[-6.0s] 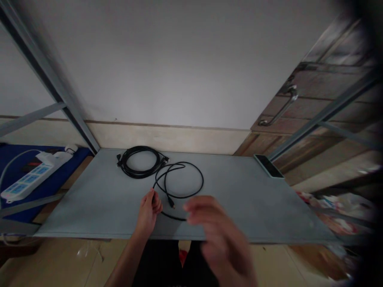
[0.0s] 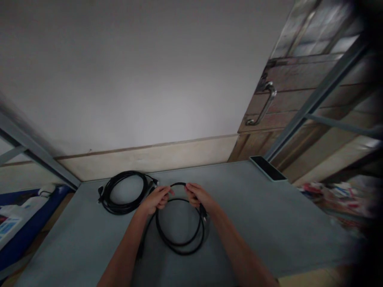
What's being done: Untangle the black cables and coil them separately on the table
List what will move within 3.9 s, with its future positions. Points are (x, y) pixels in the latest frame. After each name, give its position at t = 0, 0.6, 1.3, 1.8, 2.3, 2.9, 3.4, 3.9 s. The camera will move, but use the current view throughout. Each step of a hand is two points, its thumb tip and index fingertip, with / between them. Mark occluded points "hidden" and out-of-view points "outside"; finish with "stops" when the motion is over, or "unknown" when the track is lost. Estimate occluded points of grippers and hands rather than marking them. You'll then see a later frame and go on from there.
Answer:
single black cable: (178, 221) (175, 220) (182, 228) (180, 221) (180, 206) (177, 220) (178, 220) (184, 191)
left hand: (170, 187)/(171, 194) (166, 192)/(164, 199) (171, 191)/(170, 200) (171, 188)/(170, 195) (166, 186)/(165, 194) (168, 191)/(168, 199) (170, 192)/(169, 187) (164, 184)/(164, 188)

